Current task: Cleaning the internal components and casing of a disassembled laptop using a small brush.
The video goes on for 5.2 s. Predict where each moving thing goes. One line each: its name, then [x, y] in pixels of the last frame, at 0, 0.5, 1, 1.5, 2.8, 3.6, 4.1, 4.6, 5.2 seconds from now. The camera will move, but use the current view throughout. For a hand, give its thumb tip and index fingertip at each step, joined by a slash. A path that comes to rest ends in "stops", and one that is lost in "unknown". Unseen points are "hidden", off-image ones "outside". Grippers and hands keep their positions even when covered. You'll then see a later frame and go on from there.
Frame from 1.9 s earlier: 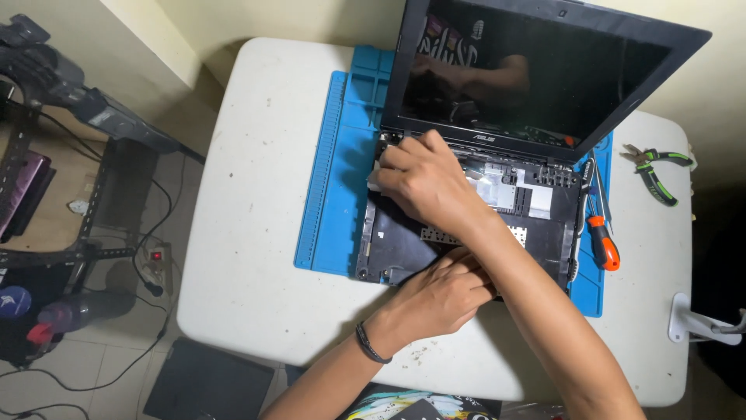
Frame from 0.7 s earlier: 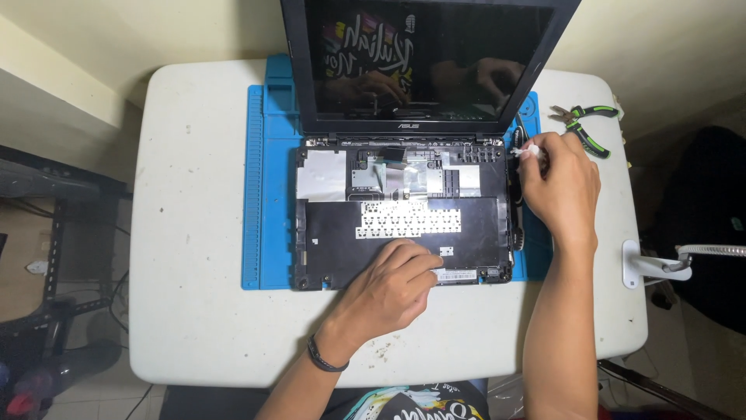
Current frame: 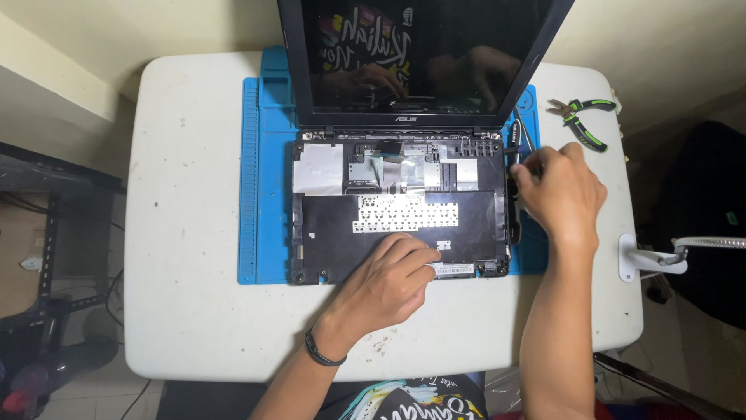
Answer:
crumpled white tissue: [527, 201] [522, 195] [517, 190] stops
black and white toothbrush: [515, 182] [535, 171] [538, 140] [448, 194] [362, 159] [356, 189] [358, 141] [350, 163] [351, 150]
left hand: [419, 276]/[424, 280] [421, 277]/[426, 281] [439, 266]/[428, 230] [394, 225]/[395, 213] [408, 239]/[390, 208] [429, 279]/[415, 233] [428, 278]/[415, 226] stops
right hand: [521, 167]/[530, 169] [545, 157]/[543, 165] [552, 132]/[552, 141] [518, 166]/[493, 175] [393, 166]/[375, 157] [370, 183]/[372, 184] [375, 134]/[375, 136] [358, 157]/[365, 157] [362, 145]/[367, 145]

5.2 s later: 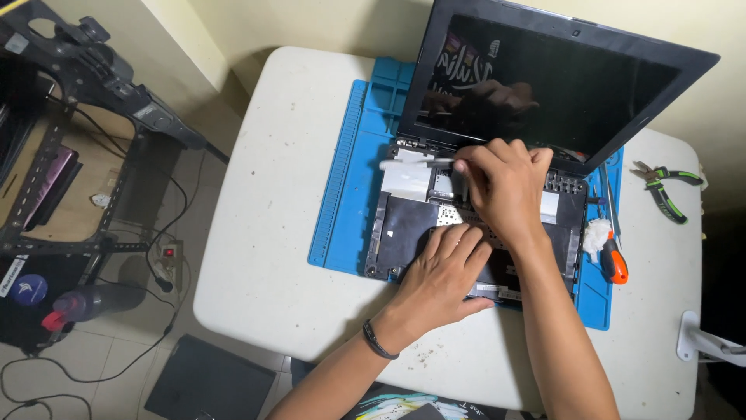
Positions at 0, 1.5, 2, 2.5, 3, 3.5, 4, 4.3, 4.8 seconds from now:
black and white toothbrush: [450, 163] [460, 164] [452, 174] [450, 164] [451, 152] [466, 146] [462, 164] [466, 158] [457, 171]
right hand: [456, 161]/[460, 162] [475, 160]/[474, 160] [458, 168]/[461, 169] [458, 161]/[461, 160] [466, 149]/[468, 149] [478, 145]/[479, 149] [472, 164]/[473, 163] [481, 158]/[480, 163] [468, 174]/[471, 174]

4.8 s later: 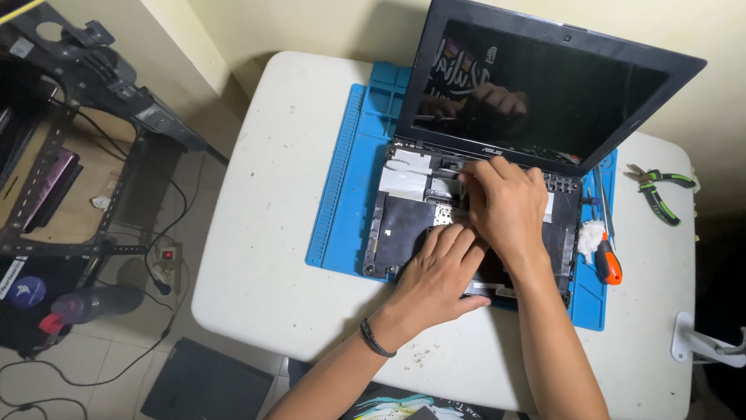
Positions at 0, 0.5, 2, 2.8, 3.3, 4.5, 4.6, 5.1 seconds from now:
black and white toothbrush: [453, 174] [454, 178] [411, 214] [407, 228] [421, 227] [437, 255] [445, 245] [437, 254]
left hand: [481, 300]/[476, 255] [451, 247]/[446, 215] [382, 187]/[386, 171] [388, 188]/[391, 165] [385, 190]/[395, 166] [380, 196]/[393, 174] [382, 199]/[395, 173] [381, 205]/[394, 178]
right hand: [464, 177]/[467, 176] [471, 182]/[461, 177] [425, 237]/[416, 214] [416, 249]/[413, 234] [435, 245]/[427, 226] [466, 257]/[432, 250] [481, 250]/[444, 239] [470, 257]/[434, 248]

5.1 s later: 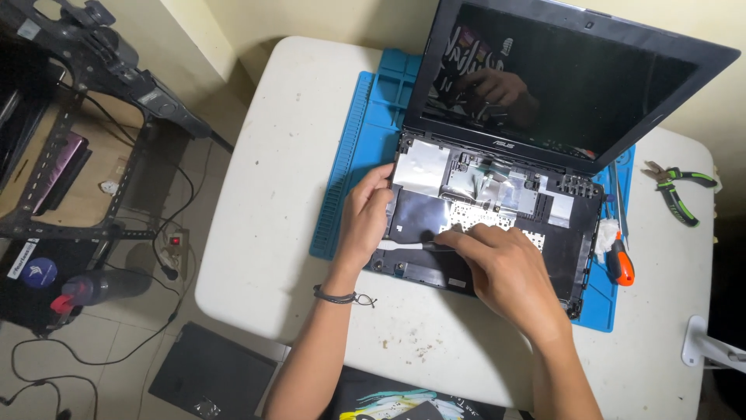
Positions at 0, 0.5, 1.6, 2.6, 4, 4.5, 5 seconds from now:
black and white toothbrush: [443, 246] [452, 220] [457, 262] [439, 256] [459, 173] [458, 177] [461, 223]
right hand: [476, 251]/[441, 240] [492, 227]/[455, 215] [479, 260]/[461, 256] [459, 256]/[444, 255] [481, 189]/[456, 164] [485, 192]/[457, 170] [495, 235]/[464, 220]

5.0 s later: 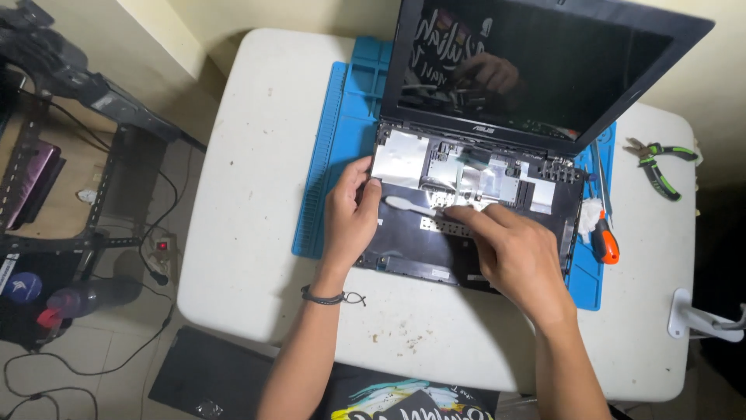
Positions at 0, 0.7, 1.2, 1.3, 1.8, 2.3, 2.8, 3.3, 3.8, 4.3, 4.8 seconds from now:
black and white toothbrush: [445, 216] [437, 261] [467, 254] [465, 250] [449, 235] [459, 237] [502, 241] [509, 240] [512, 220] [489, 180] [481, 171]
black laptop keyboard top case: [472, 208] [475, 208] [488, 199] [490, 193] [493, 168] [492, 171] [489, 166] stops
left hand: [374, 183]/[378, 160] [377, 176]/[380, 151] [381, 165]/[383, 136] [380, 164]/[383, 135] [379, 139]/[383, 114] [383, 139]/[385, 111] [377, 139]/[377, 111] [376, 136]/[377, 107] [384, 138]/[382, 110] [380, 138]/[379, 111] [378, 139]/[380, 113]
right hand: [481, 226]/[448, 212] [462, 262]/[434, 255] [497, 259]/[472, 250] [494, 256]/[470, 246] [471, 240]/[447, 232] [483, 239]/[459, 233] [535, 249]/[509, 237] [535, 245]/[513, 234] [537, 230]/[519, 218] [522, 196]/[501, 183] [509, 187]/[490, 174]

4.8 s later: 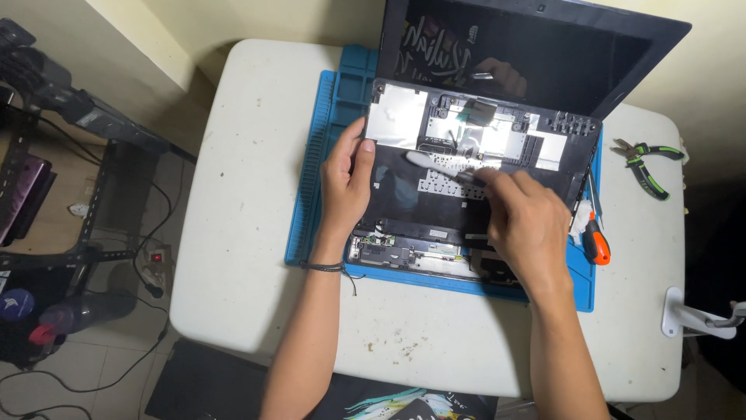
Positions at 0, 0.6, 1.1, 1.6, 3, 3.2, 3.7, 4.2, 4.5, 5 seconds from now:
black and white toothbrush: [469, 175] [442, 175] [443, 164] [435, 196] [455, 241] [473, 240] [528, 198] [585, 162] [600, 155] [578, 159]
black laptop keyboard top case: [477, 167] [476, 168] [477, 167] [477, 169] [481, 169] [478, 166] [476, 140] [488, 129] [499, 106] [472, 109]
left hand: [366, 146]/[368, 120] [362, 143]/[364, 118] [363, 144]/[365, 119] [360, 148]/[364, 123] [371, 141]/[368, 111] [361, 141]/[358, 110] [351, 110]/[351, 79] [362, 147]/[354, 77] [347, 162]/[366, 120] [401, 167]/[428, 141]
right hand: [497, 190]/[478, 178] [476, 187]/[455, 177] [477, 179]/[452, 168] [468, 197]/[444, 194] [474, 246]/[463, 250] [498, 244]/[487, 247] [542, 199]/[544, 189] [597, 167]/[581, 172] [610, 161]/[590, 166] [588, 167]/[582, 173]

